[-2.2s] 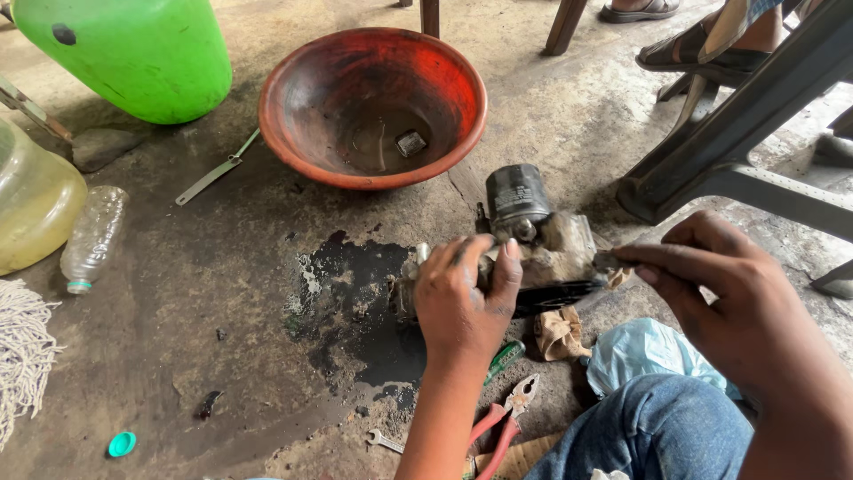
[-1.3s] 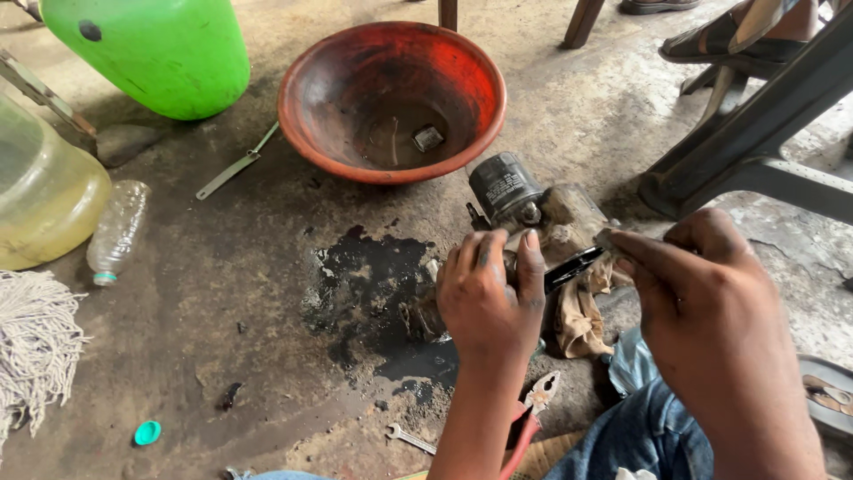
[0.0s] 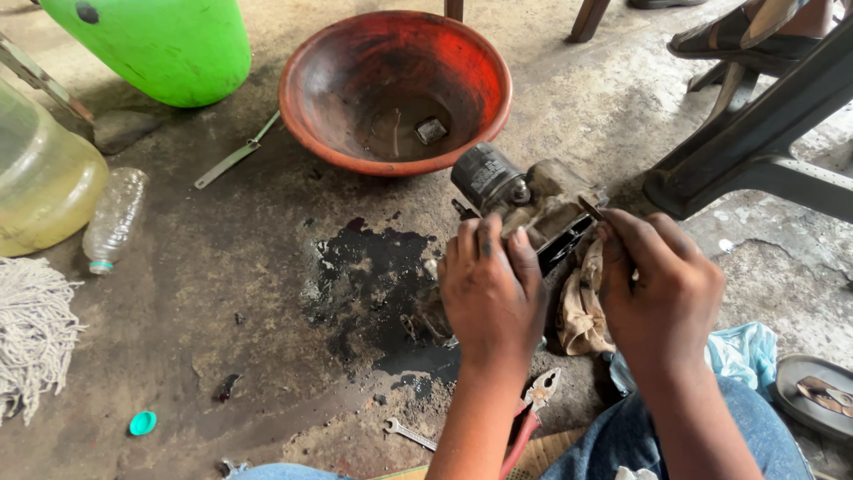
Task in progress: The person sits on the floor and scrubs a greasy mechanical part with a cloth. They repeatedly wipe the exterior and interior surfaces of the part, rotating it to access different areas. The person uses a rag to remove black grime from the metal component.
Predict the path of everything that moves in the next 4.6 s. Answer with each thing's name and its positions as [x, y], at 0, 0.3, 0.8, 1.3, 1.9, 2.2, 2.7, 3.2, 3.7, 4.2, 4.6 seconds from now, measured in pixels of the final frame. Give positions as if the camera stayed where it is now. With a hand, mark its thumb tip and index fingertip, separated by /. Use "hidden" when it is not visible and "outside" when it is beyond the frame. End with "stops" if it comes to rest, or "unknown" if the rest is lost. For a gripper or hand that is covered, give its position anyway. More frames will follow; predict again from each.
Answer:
greasy metal engine cover with oil filter: [520, 233] [519, 229] [519, 229] [520, 226] [514, 228] [513, 224] [525, 226] [534, 226] [531, 224] [531, 224] [530, 217]
flat metal scraper blade: [590, 209] [570, 218] [570, 226] [564, 222] [564, 218] [555, 216] [569, 227] [566, 233] [577, 223] [575, 230] [584, 216]
left hand: [515, 227]/[501, 217] [522, 225]/[503, 211] [518, 226]/[503, 213] [522, 225]/[503, 208] [506, 224]/[488, 209] [509, 223]/[494, 208] [534, 235]/[505, 207] [537, 240]/[502, 216] [532, 240]/[495, 214] [543, 255]/[508, 217] [527, 239]/[499, 202]
right hand: [607, 227]/[607, 213] [589, 231]/[593, 221] [597, 235]/[591, 237] [590, 232]/[580, 234] [585, 224]/[587, 220] [573, 231]/[577, 229] [593, 230]/[598, 238] [598, 233]/[595, 252] [604, 228]/[602, 238] [602, 242]/[596, 259] [609, 221]/[594, 245]

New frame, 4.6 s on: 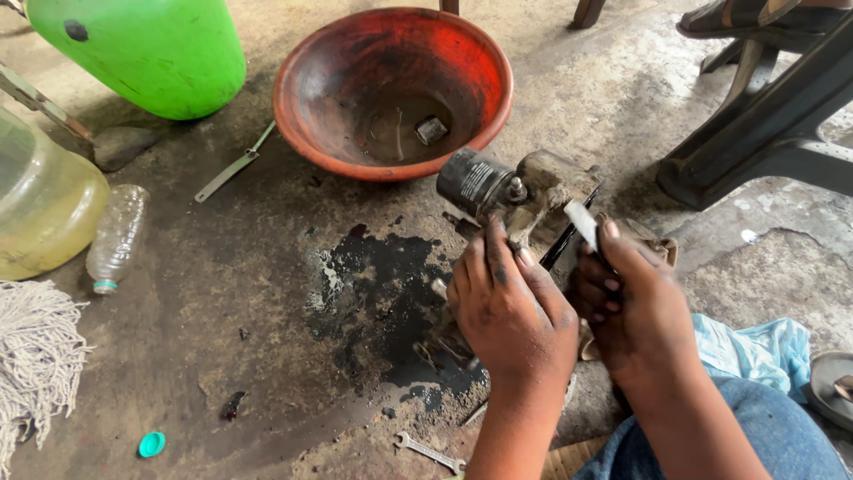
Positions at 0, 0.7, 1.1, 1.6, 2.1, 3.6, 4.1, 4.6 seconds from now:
greasy metal engine cover with oil filter: [524, 229] [529, 221] [533, 221] [522, 217] [552, 220] [497, 233] [489, 243] [540, 272]
flat metal scraper blade: [584, 224] [581, 220] [604, 223] [581, 213] [614, 205] hidden hidden [646, 317]
left hand: [521, 253]/[491, 214] [547, 243]/[524, 210] [544, 252]/[529, 211] [540, 266]/[522, 212] [555, 289]/[555, 216] [456, 250]/[454, 214] [472, 280]/[426, 217] [532, 332]/[494, 258]
right hand: [611, 228]/[596, 254] [604, 229]/[607, 220] [630, 226]/[625, 248] [603, 227]/[608, 218] [638, 214]/[638, 212] [600, 295]/[594, 275] [629, 283]/[626, 251] outside/[667, 474]

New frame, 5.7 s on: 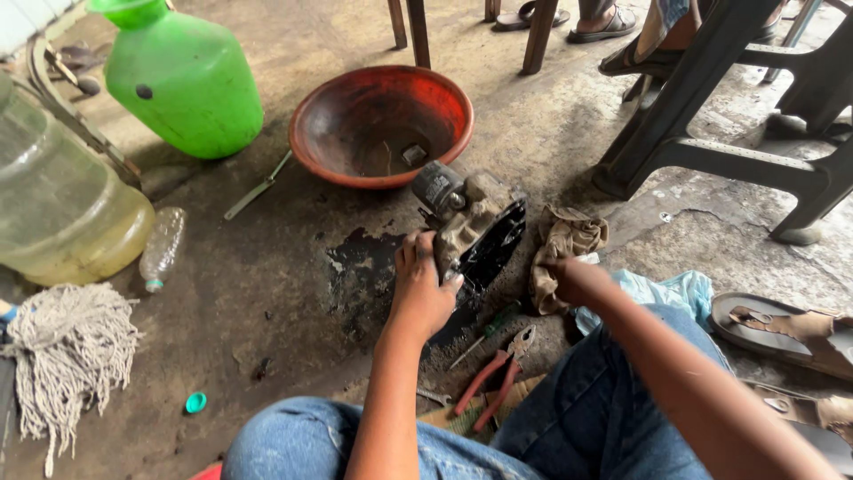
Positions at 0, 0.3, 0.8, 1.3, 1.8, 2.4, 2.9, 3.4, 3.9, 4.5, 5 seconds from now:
greasy metal engine cover with oil filter: [473, 233] [475, 226] [469, 223] [463, 222] [462, 220] [459, 220] [458, 220] [441, 221] [448, 218] [457, 211] [458, 203]
dirty beige rag: [562, 256] [565, 236] [651, 195] [585, 241] [557, 236] [538, 240] [535, 271] [557, 262] [552, 236] [549, 203] [540, 220]
left hand: [459, 281]/[434, 233] [459, 273]/[435, 228] [457, 262]/[426, 218] [453, 258]/[425, 215] [453, 260]/[426, 218] [451, 257]/[423, 216] [445, 264]/[417, 230] [438, 258]/[388, 227] [437, 263]/[399, 236] [439, 261]/[414, 224] [443, 246]/[419, 207]
right hand: [554, 291]/[534, 262] [583, 221]/[590, 206] [692, 114]/[684, 118] [605, 193]/[583, 205] [600, 198]/[570, 198] [583, 205]/[550, 205] [532, 228]/[558, 201] [504, 257]/[522, 223] [513, 219]/[537, 187] [665, 153]/[627, 113] [537, 217]/[537, 205]

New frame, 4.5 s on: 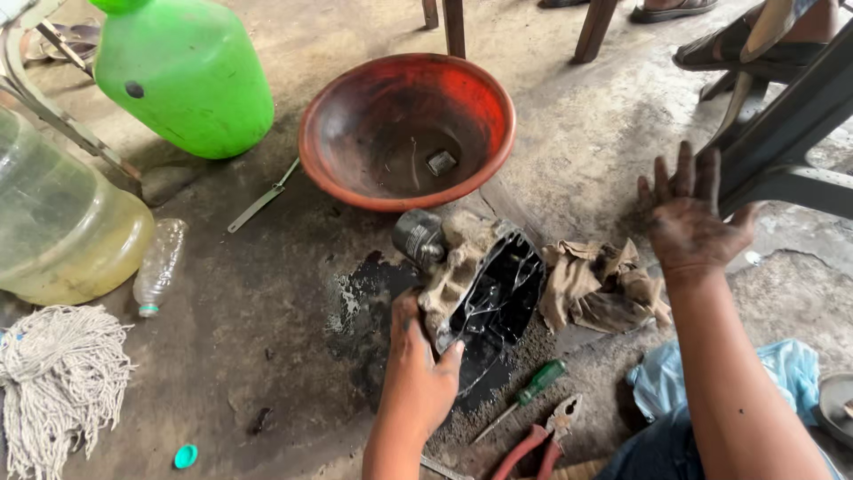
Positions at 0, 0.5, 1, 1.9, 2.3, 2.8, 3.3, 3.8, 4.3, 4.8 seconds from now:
dirty beige rag: [600, 287] [583, 293] [635, 327] [601, 325] [586, 326] [584, 328] [584, 335] [591, 330] stops
left hand: [451, 348]/[422, 295] [457, 340]/[428, 285] [457, 339]/[435, 290] [431, 341]/[404, 290] [437, 349]/[423, 297] [447, 330]/[414, 270] [450, 341]/[421, 282] [451, 341]/[424, 285] [451, 342]/[413, 287] [453, 345]/[422, 292]
right hand: [757, 208]/[708, 152] [576, 269]/[576, 252] [689, 257]/[672, 266] [519, 351]/[515, 323] [515, 356]/[520, 346] [517, 359]/[514, 335] [521, 360]/[521, 343] [518, 363]/[506, 329] [526, 374]/[524, 349] [523, 376]/[515, 342]

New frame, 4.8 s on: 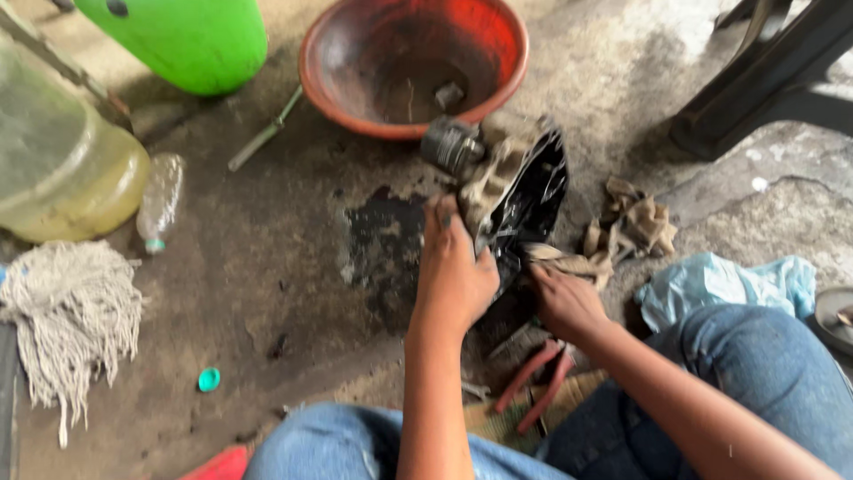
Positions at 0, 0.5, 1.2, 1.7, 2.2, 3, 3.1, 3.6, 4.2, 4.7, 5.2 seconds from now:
greasy metal engine cover with oil filter: [509, 191] [514, 184] [514, 182] [515, 173] [518, 177] [507, 188] [504, 184] [504, 190] [504, 183] [506, 177] [509, 183]
right hand: [540, 295]/[531, 264] [534, 289]/[522, 254] [552, 282]/[542, 259] [539, 279]/[539, 260] [533, 287]/[537, 274] [633, 215]/[623, 215] [668, 193]/[651, 202] [635, 198]/[629, 194] [581, 234]/[566, 229] [545, 267]/[515, 232] [560, 283]/[525, 245]

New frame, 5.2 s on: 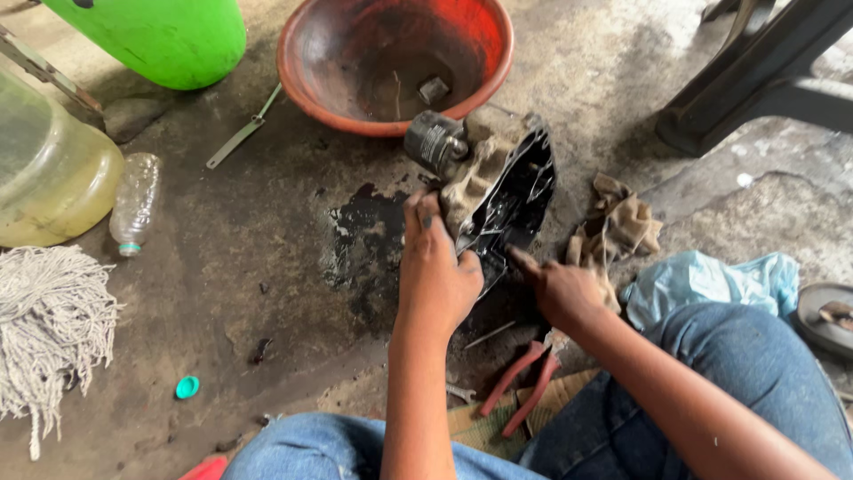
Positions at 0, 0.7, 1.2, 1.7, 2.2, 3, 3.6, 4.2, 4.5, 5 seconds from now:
dirty beige rag: [610, 233] [609, 230] [606, 229] [614, 224] [609, 233] [612, 230] [613, 229] [646, 233] [618, 233] [623, 221]
right hand: [548, 285]/[513, 247] [550, 273]/[519, 238] [542, 287]/[510, 249] [535, 268]/[507, 236] [544, 279]/[506, 242] [528, 281]/[511, 246] [540, 274]/[517, 235] [750, 189]/[772, 167] [674, 181]/[673, 163] [627, 211]/[620, 207]

